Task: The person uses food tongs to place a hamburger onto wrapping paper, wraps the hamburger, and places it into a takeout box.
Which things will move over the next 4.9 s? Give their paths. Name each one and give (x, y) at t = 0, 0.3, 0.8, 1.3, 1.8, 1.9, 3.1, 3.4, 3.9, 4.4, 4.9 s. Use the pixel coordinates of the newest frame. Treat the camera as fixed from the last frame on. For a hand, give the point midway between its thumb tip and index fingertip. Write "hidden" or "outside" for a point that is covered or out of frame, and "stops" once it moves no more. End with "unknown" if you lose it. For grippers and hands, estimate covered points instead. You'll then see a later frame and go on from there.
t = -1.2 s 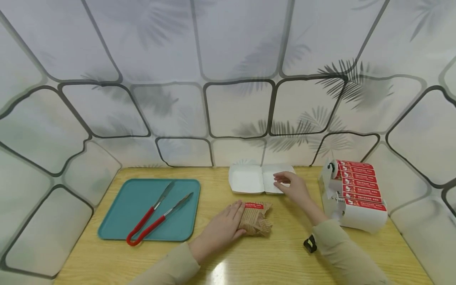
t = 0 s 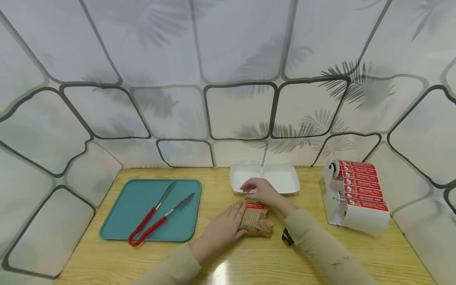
white and green clamshell takeout box: (264, 178) (266, 177) (267, 177) (273, 181) (280, 188) (281, 189) (288, 192) (287, 194) (288, 202) (286, 208) (284, 202)
right hand: (242, 193) (245, 193) (247, 192) (260, 195) (279, 205) (282, 207) (276, 214) (279, 217) (291, 234) (300, 243) (296, 242)

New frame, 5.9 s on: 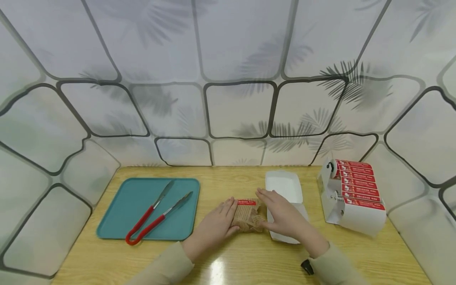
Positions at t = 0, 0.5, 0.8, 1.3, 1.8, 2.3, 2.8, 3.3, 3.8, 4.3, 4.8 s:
hamburger wrapped in brown paper: (247, 215) (245, 216) (245, 216) (243, 216) (243, 215) (254, 210) (280, 213) (288, 219) (288, 224) stops
left hand: (238, 214) (235, 211) (235, 212) (234, 214) (235, 212) (247, 209) (270, 211) (280, 217) (277, 219) stops
right hand: (257, 207) (253, 213) (253, 214) (252, 213) (253, 211) (265, 207) (290, 210) (298, 217) stops

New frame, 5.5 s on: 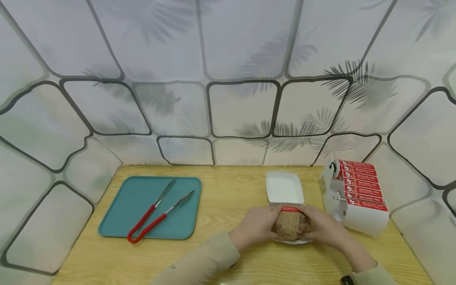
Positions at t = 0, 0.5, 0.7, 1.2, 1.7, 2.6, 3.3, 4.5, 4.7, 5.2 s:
left hand: (281, 221) (280, 220) (280, 219) (278, 219) (273, 217) (263, 200) (265, 193) (261, 188) (261, 186) (260, 184)
right hand: (295, 222) (293, 219) (294, 219) (293, 216) (298, 209) (304, 194) (301, 195) (296, 189) (296, 187) (296, 184)

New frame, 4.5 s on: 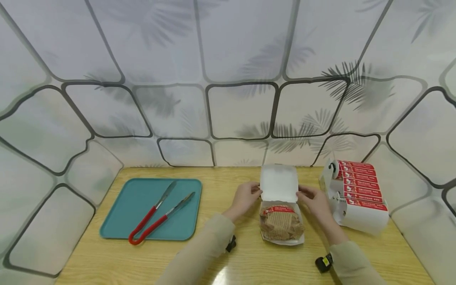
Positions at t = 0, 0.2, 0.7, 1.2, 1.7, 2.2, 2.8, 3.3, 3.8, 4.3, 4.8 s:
white and green clamshell takeout box: (280, 198) (279, 197) (279, 195) (279, 197) (281, 201) (281, 210) (280, 218) stops
left hand: (261, 188) (261, 187) (260, 185) (260, 188) (263, 191) (265, 202) (264, 217) (266, 225) (270, 223) stops
right hand: (296, 189) (296, 187) (295, 184) (300, 185) (299, 195) (298, 206) (296, 219) (294, 224) stops

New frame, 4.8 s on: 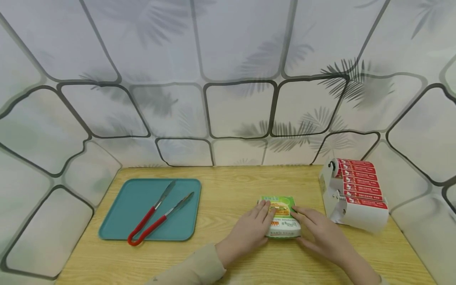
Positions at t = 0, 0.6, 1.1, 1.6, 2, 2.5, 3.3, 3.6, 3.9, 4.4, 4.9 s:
white and green clamshell takeout box: (281, 218) (279, 217) (279, 216) (276, 216) (276, 216) (275, 215) (273, 214) stops
left hand: (272, 222) (272, 223) (269, 220) (266, 213) (263, 207) (267, 213) stops
right hand: (291, 225) (291, 227) (289, 223) (290, 217) (289, 211) (288, 209) (274, 208) stops

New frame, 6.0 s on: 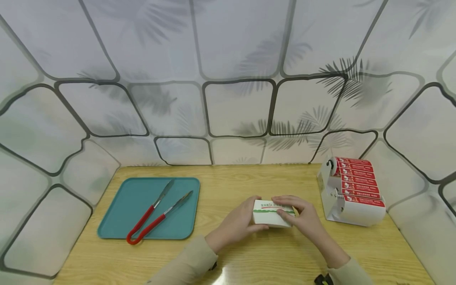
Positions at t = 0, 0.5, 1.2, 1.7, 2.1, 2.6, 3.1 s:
white and green clamshell takeout box: (272, 213) (271, 212) (272, 214) (270, 215) (268, 212) (267, 207) (266, 205)

